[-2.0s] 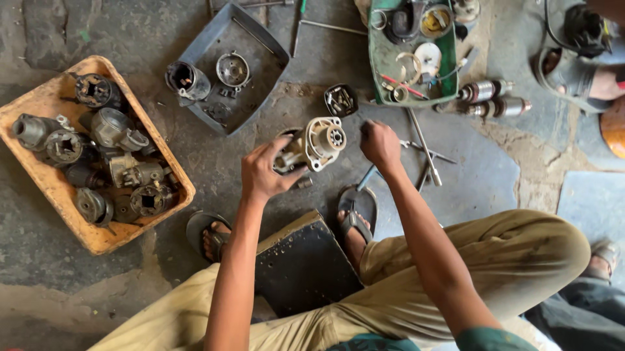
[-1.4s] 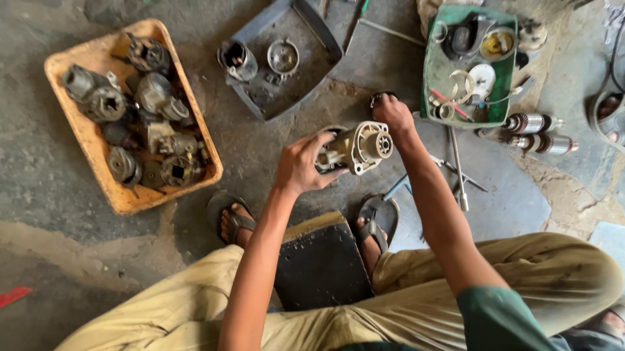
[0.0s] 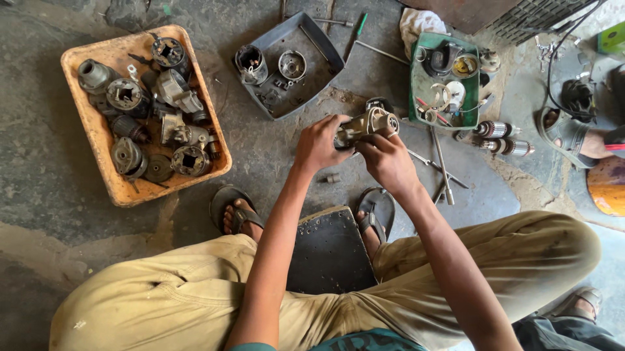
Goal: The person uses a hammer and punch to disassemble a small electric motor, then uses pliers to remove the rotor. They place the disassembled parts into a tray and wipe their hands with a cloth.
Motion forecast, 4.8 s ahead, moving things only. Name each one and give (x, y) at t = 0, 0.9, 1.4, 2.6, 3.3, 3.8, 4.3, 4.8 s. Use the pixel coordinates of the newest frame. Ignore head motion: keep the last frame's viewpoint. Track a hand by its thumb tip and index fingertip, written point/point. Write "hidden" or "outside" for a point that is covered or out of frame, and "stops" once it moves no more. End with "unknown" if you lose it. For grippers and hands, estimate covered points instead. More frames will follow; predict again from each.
silver starter motor housing: (365, 127) (366, 132) (368, 130) (387, 127) (366, 129) stops
dark steel T-handle socket wrench: (440, 191) (440, 191) (440, 191) (423, 200) (444, 169) (498, 141) (482, 129) (465, 137)
left hand: (353, 147)/(348, 119) (344, 151)/(343, 122) (337, 149)/(344, 131) (351, 139)/(354, 123) (383, 142)/(382, 132) (403, 157)/(408, 146) (384, 156)/(387, 143) (360, 155)/(360, 116)
right hand: (369, 153)/(358, 146) (358, 170)/(348, 145) (347, 165)/(342, 145) (419, 194)/(441, 189) (453, 150)/(450, 148) outside/(541, 118) outside/(544, 126) (589, 102)/(535, 142)

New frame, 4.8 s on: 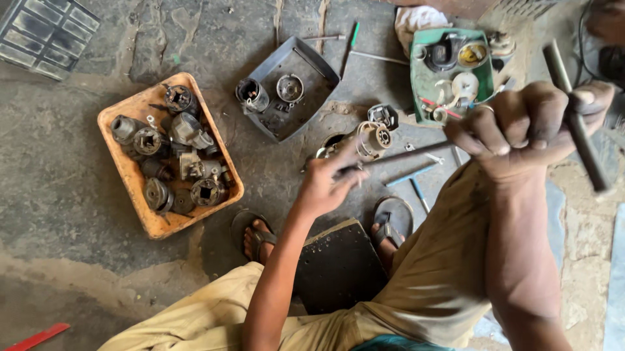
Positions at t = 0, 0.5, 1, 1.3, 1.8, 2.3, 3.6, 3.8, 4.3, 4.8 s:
silver starter motor housing: (358, 145) (358, 145) (358, 144) (360, 144) (362, 145) (364, 146) (364, 143) (360, 142) (351, 129) (350, 131)
dark steel T-handle socket wrench: (454, 143) (427, 125) (409, 144) (409, 148) (410, 148) (425, 142) (430, 131) (422, 123) (388, 106) (390, 97)
left hand: (361, 168)/(356, 130) (352, 149)/(337, 123) (366, 165)/(349, 139) (367, 164)/(349, 138) (358, 168)/(341, 141) (362, 171)/(341, 139) (364, 170)/(349, 138) (357, 165)/(340, 137) (350, 148)/(335, 129) (353, 143)/(334, 130)
right hand: (599, 85)/(542, 137) (477, 83)/(481, 82) (450, 110)/(442, 103) (451, 124)/(438, 107) (449, 133)/(431, 109) (464, 94)/(481, 101) (538, 116)/(511, 68) (514, 106)/(494, 61) (464, 45)/(438, 59) (453, 56)/(425, 65)

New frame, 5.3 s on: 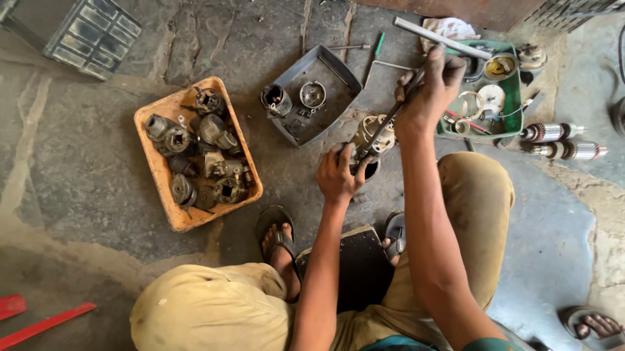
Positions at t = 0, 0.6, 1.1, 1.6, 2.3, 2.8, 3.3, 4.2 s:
dark steel T-handle socket wrench: (398, 105) (413, 107) (403, 111) (412, 99) (411, 103) (414, 109) (414, 108) (417, 103)
right hand: (446, 55)/(439, 64) (469, 68)/(464, 67) (444, 51)/(427, 48) (458, 54)/(447, 62) (463, 53)/(441, 57) (471, 50)/(463, 59) (484, 57)/(454, 60) (476, 52)/(447, 60)

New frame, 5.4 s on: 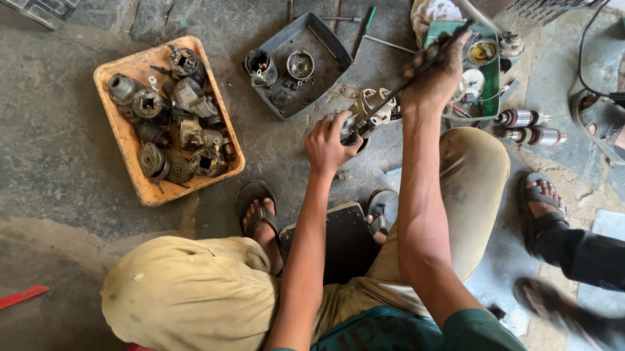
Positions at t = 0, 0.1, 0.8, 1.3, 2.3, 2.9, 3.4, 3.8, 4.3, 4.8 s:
dark steel T-handle socket wrench: (410, 80) (410, 80) (404, 82) (407, 76) (409, 78) (408, 84) (397, 85) (403, 81) (401, 83) (406, 82)
left hand: (363, 132)/(347, 111) (364, 132)/(347, 111) (363, 132)/(347, 111) (360, 131)/(348, 111) (356, 128)/(347, 111) stops
right hand: (470, 38)/(446, 43) (471, 39)/(439, 44) (460, 37)/(432, 40) (457, 35)/(442, 41) (463, 45)/(441, 38) (460, 49)/(429, 44) (434, 46)/(439, 53) (444, 54)/(417, 42) (441, 51)/(428, 52) (443, 54)/(437, 48)

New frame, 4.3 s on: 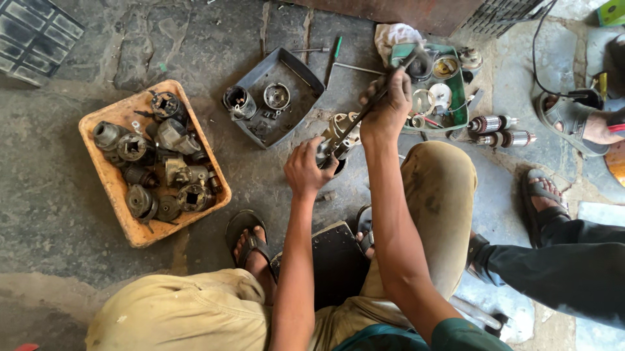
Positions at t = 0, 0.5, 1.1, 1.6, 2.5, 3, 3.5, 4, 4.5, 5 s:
right hand: (404, 71)/(392, 74) (405, 74)/(400, 70) (409, 73)/(383, 66) (401, 71)/(407, 73) (388, 68)/(399, 73) (427, 76)/(384, 69) (401, 67)/(390, 68) (420, 72)/(423, 68) (413, 69)/(386, 74) (416, 66)/(405, 74)

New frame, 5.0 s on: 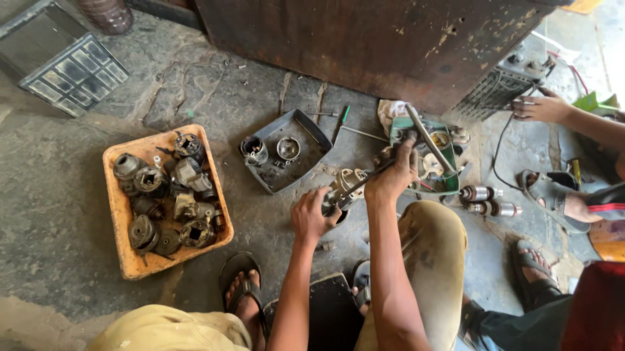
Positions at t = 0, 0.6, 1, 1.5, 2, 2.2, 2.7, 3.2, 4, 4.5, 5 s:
dark steel T-handle socket wrench: (373, 175) (373, 174) (376, 170) (376, 170) (375, 170) (377, 173) (380, 174) (380, 174) (410, 175) (415, 198) (383, 224)
right hand: (414, 138)/(404, 143) (420, 138)/(407, 146) (418, 143)/(408, 138) (424, 147)/(397, 136) (427, 138)/(402, 134) (425, 142)/(410, 131) (430, 150)/(406, 144) (441, 147)/(419, 148) (411, 157)/(415, 155) (426, 166)/(424, 171) (385, 217)/(391, 218)

